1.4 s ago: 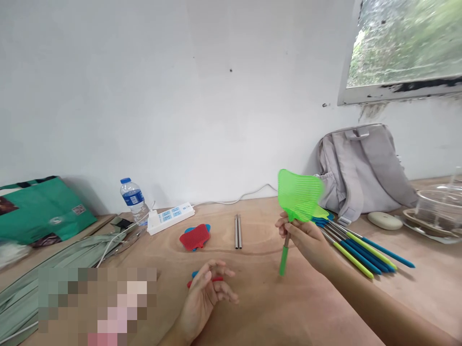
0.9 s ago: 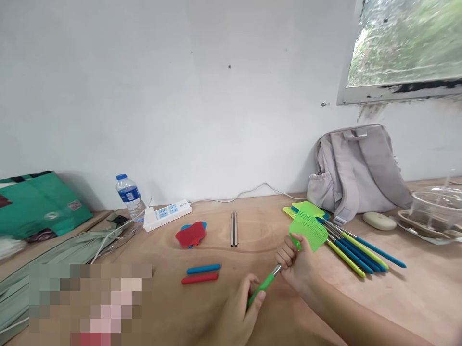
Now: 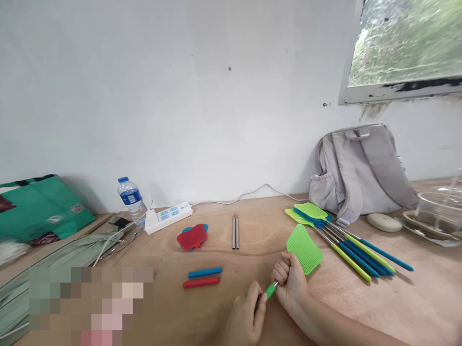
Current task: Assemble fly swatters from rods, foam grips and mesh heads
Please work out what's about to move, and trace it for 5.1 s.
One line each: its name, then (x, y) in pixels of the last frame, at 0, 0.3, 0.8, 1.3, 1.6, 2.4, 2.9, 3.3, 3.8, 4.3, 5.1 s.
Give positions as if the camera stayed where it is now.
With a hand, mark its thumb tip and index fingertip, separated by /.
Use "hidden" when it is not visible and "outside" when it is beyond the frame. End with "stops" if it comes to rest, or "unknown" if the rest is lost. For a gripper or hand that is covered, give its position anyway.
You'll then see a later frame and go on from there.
green fly swatter: (295, 259) (295, 259) (292, 239) (319, 207) (317, 223) (309, 226) stops
red foam grip: (201, 283) (201, 283) (201, 283) (201, 283) (201, 283) (201, 283) (195, 290) (225, 310) (228, 315) (233, 324) (223, 314)
metal rod: (238, 232) (238, 232) (238, 232) (238, 232) (238, 232) (235, 229) (257, 232) (289, 270) (286, 292) (281, 300) (265, 294)
left hand: (264, 297)/(265, 308) (262, 297)/(264, 309) (246, 286)/(247, 289) (216, 296)/(217, 305) (203, 286)/(204, 292) (186, 277)/(199, 271) (209, 293)/(215, 291) (238, 310)/(243, 311) (247, 316)/(252, 312) (252, 325)/(255, 318) (245, 315)/(245, 314)
right hand: (283, 252)/(290, 264) (283, 252)/(289, 266) (263, 266)/(265, 269) (349, 236)/(339, 226) (344, 245)/(340, 244) (239, 243)/(236, 244) (261, 238)/(262, 236) (281, 278)/(285, 274) (283, 280)/(278, 300) (269, 297)/(264, 301) (247, 293)/(258, 306)

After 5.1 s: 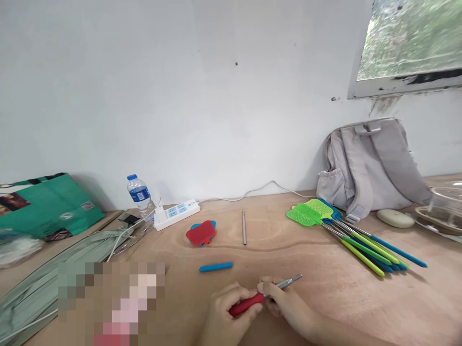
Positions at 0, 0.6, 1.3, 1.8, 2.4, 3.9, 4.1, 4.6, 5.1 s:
red foam grip: (246, 305) (241, 311) (237, 300) (282, 225) (307, 248) (309, 253) stops
metal rod: (281, 286) (267, 305) (260, 297) (283, 260) (277, 256) (288, 274) (289, 279) (289, 279) (290, 283)
red mesh swatter head: (201, 234) (201, 234) (201, 234) (206, 232) (201, 231) (260, 317) (260, 320) (259, 318) (261, 322)
left hand: (258, 307)/(258, 306) (251, 316)/(251, 311) (246, 305)/(244, 294) (199, 246)/(207, 228) (201, 238)/(205, 231) (267, 307)/(268, 294) (271, 314)/(271, 300) (268, 309)/(256, 291) (272, 318)/(258, 295)
right hand: (259, 287)/(271, 299) (274, 311)/(276, 313) (266, 304)/(269, 304) (279, 248)/(277, 257) (277, 258)/(282, 254) (298, 248)/(299, 260) (295, 248)/(298, 261) stops

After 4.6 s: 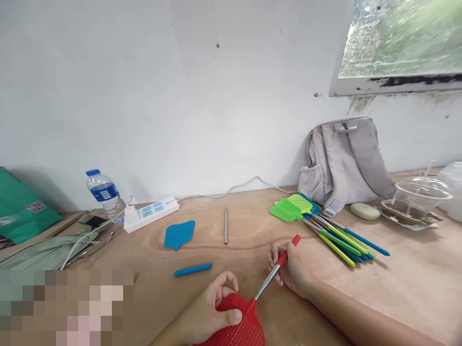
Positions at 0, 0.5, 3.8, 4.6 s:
red foam grip: (288, 251) (286, 252) (354, 236) (374, 252)
metal rod: (267, 282) (268, 285) (330, 224) hidden
red mesh swatter head: (235, 327) (235, 331) (301, 208) (304, 206)
left hand: (244, 315)/(234, 294) (248, 325)/(236, 299) (184, 272)/(183, 260) (191, 278)/(198, 273)
right hand: (276, 247)/(278, 260) (275, 247)/(277, 261) (352, 238)/(347, 237) (224, 234)/(221, 233)

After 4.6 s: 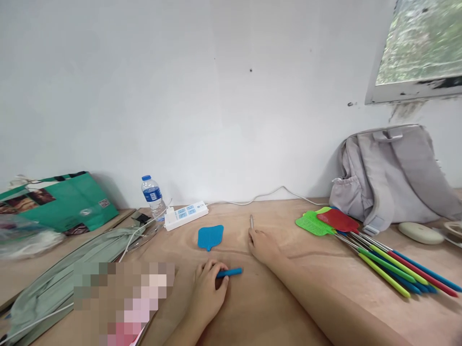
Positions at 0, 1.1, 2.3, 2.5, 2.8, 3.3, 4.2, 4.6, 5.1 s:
blue foam grip: (227, 273) (252, 300) (271, 308) (274, 310) (279, 286) (311, 321) (292, 316) (301, 327) (305, 330)
metal rod: (252, 227) (309, 284) (313, 291) (314, 292) (327, 275) (288, 265) (265, 277) (269, 282) (272, 282)
blue mesh swatter head: (210, 236) (210, 236) (210, 236) (210, 236) (211, 236) (239, 239) (230, 240) (235, 241) (238, 244)
left hand: (223, 278)/(229, 275) (254, 301)/(257, 308) unknown
right hand: (252, 241)/(249, 239) (300, 267)/(292, 288) unknown

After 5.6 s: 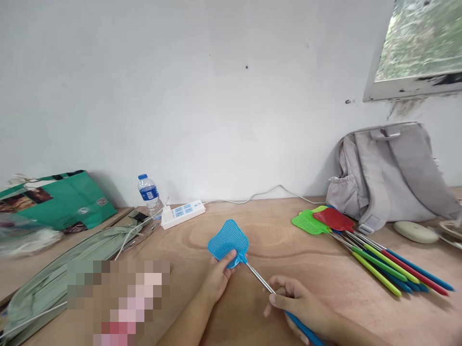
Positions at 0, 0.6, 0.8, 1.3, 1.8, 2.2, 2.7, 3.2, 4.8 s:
blue foam grip: (303, 328) (298, 276) (298, 275) (299, 279) (297, 281) (296, 278) (279, 278) (273, 282) (380, 258)
metal rod: (261, 278) (273, 269) (268, 270) (266, 273) (265, 275) (264, 273) (252, 262) (248, 267) (353, 236)
blue mesh swatter head: (229, 243) (231, 263) (228, 266) (225, 272) (225, 272) (223, 270) (215, 241) (215, 247) (326, 213)
left hand: (234, 249)/(233, 246) (234, 264)/(232, 254) (233, 261)/(230, 254) (235, 269)/(230, 259) (236, 268)/(230, 257) (229, 265)/(226, 256) (242, 245)/(238, 251) (247, 250)/(235, 260) (232, 259)/(229, 257)
right hand: (268, 294)/(266, 293) (293, 283)/(282, 276) (296, 280)/(288, 276) (297, 283)/(295, 283) (295, 284)/(295, 286) (294, 285)/(290, 283) (277, 279)/(273, 280) (267, 280)/(263, 286) (368, 257)/(362, 258)

